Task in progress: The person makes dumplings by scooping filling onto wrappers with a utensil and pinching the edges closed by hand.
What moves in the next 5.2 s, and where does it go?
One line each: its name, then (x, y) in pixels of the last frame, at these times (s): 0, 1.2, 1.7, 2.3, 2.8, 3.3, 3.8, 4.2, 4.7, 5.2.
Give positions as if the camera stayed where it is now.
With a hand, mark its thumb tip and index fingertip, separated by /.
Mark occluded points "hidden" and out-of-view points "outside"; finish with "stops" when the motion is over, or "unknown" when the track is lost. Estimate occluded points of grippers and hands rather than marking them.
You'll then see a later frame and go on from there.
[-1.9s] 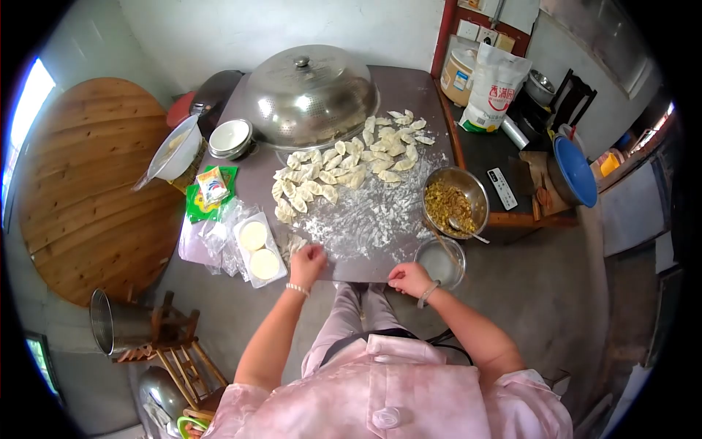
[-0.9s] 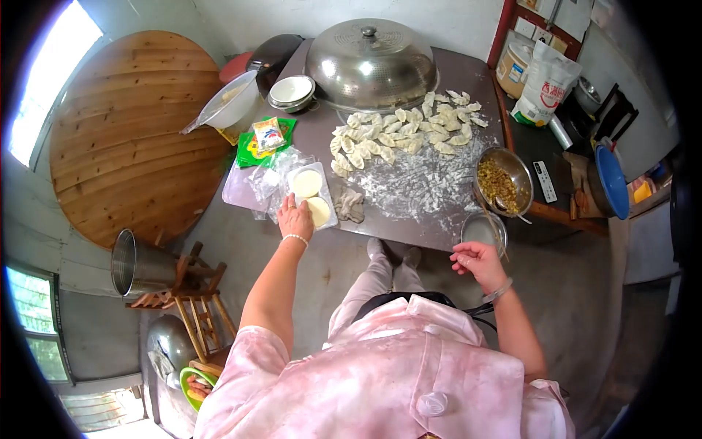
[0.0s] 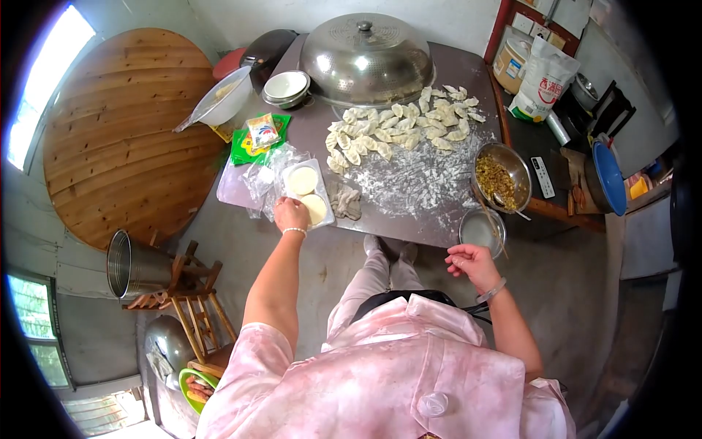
round dumpling wrapper: (311, 209) (313, 209) (312, 207) (399, 232) (424, 231) (386, 237) (385, 247) (392, 247) stops
left hand: (298, 205)/(298, 205) (310, 221)/(313, 201) (308, 211)/(310, 206) (384, 226)/(400, 222) (387, 225)/(402, 228) (359, 214)/(395, 211) (368, 224)/(393, 224) (377, 225)/(400, 225) stops

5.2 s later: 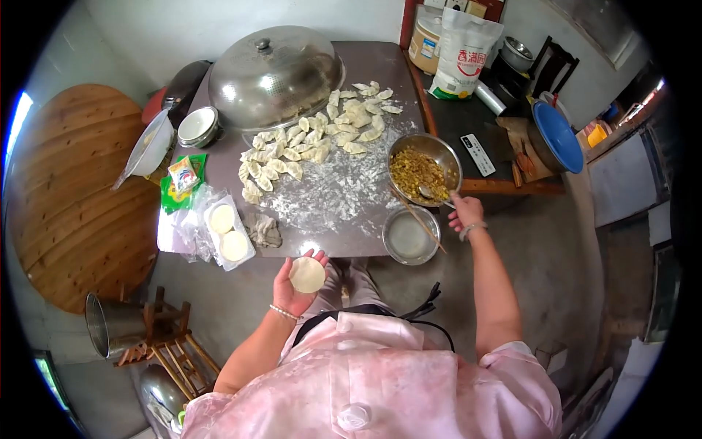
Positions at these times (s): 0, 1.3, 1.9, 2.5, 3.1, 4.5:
round dumpling wrapper: (307, 274) (315, 273) (342, 217) (342, 215) (344, 216) (322, 253)
metal spoon: (439, 199) (425, 190) (405, 187) (357, 224) (359, 221) (438, 202)
left hand: (287, 257)/(312, 250) (293, 254)/(319, 248) (311, 200)/(347, 192) (314, 200)/(343, 187) (316, 200)/(345, 190) (290, 234)/(328, 224)
right hand: (453, 193)/(453, 208) (431, 192)/(435, 196) (428, 194)/(423, 199) (380, 243)/(379, 238) (390, 242)/(389, 234) (443, 245)/(436, 241)

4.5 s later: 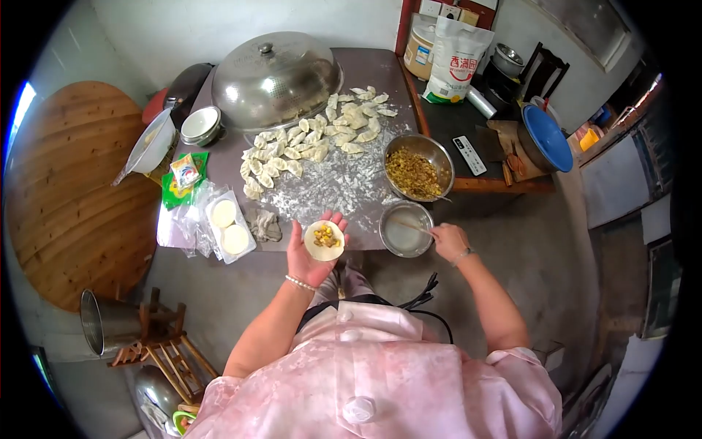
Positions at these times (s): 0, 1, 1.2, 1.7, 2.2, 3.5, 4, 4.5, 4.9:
round dumpling wrapper: (324, 240) (338, 230) (343, 230) (353, 240) (351, 240) (322, 215) stops
wooden chopstick: (418, 228) (386, 236) (386, 236) (383, 230) (368, 231) (367, 231) (347, 237) stops
left hand: (293, 221)/(329, 212) (307, 212)/(343, 202) (310, 211)/(349, 202) (322, 212)/(367, 214) (316, 213)/(363, 212) (282, 202)/(324, 187) (284, 204)/(326, 189) (286, 207)/(329, 190) (281, 207)/(323, 189)
right hand: (438, 237)/(431, 233) (415, 256)/(407, 247) (416, 256)/(407, 247) (415, 245)/(408, 237) (405, 240)/(399, 233) (403, 239)/(392, 232) (384, 244)/(375, 237) (379, 249)/(369, 239) (378, 254)/(369, 244)

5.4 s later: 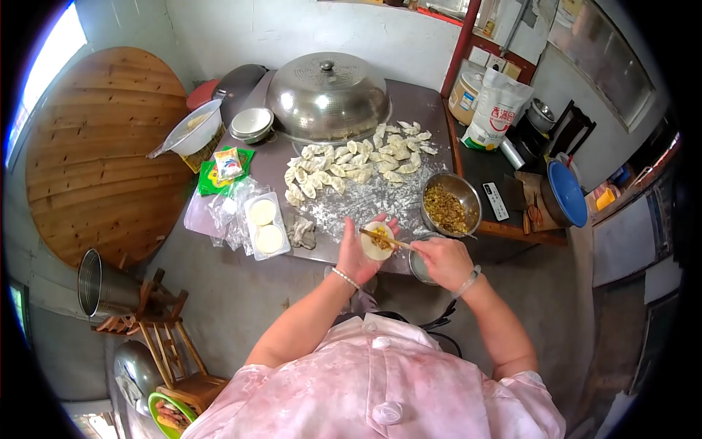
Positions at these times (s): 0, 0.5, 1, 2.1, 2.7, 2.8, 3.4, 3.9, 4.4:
round dumpling wrapper: (377, 240) (373, 249) (379, 252) (395, 273) (397, 277) (399, 275) (404, 276) (402, 277) (403, 271)
wooden chopstick: (393, 241) (434, 245) (429, 248) (422, 240) stops
left hand: (345, 218)/(386, 215) (341, 224)/(382, 222) (348, 227)/(387, 226) (376, 234)/(417, 254) (391, 248)/(409, 264) (389, 248)/(408, 263) (406, 279)/(418, 268) (390, 289)/(415, 267) (397, 281)/(413, 260)
right hand: (423, 252)/(417, 249) (438, 249)/(437, 247) (442, 254)/(442, 253) (418, 275)/(418, 267) (419, 277)/(419, 274) (419, 275)/(420, 273) (418, 271)/(423, 271) stops

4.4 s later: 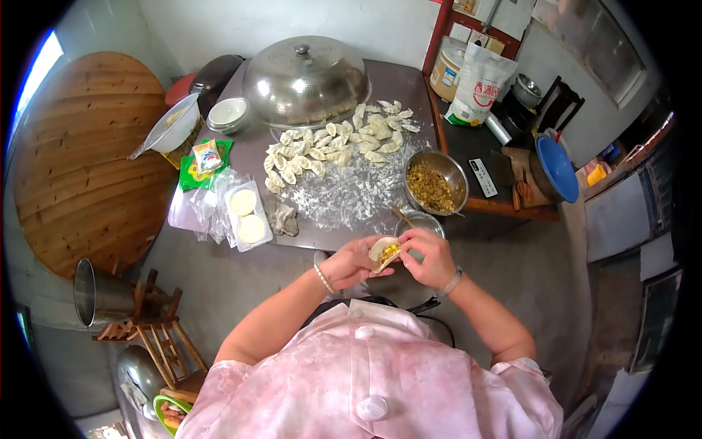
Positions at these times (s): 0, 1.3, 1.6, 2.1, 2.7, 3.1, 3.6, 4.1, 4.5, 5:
left hand: (379, 265)/(396, 242) (388, 260)/(398, 241) (387, 257)/(395, 239) (389, 253)/(392, 241) (381, 244)/(383, 241) (389, 248)/(390, 241) (389, 253)/(387, 245) (389, 255)/(389, 245) (385, 254)/(386, 249) (392, 261)/(392, 250)

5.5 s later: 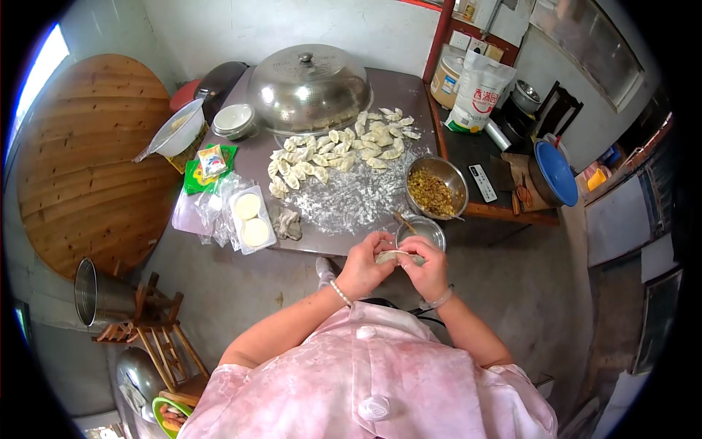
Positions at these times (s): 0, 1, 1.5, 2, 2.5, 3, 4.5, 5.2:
round dumpling wrapper: (393, 257) (395, 260) (393, 255) (389, 254) (387, 257) (387, 258) (384, 196) hidden
left hand: (396, 257)/(395, 241) (392, 263)/(391, 253) (387, 255)/(385, 243) (378, 256)/(379, 250) (373, 256)/(373, 256) (379, 255)/(378, 254) (338, 269)/(340, 266) (332, 270)/(335, 267)
right hand: (401, 256)/(404, 249) (398, 254)/(403, 249) (392, 255)/(394, 251) (391, 254)/(392, 252) (383, 257)/(385, 250) (385, 250)/(387, 249) (380, 192)/(378, 191) (392, 158)/(395, 158)

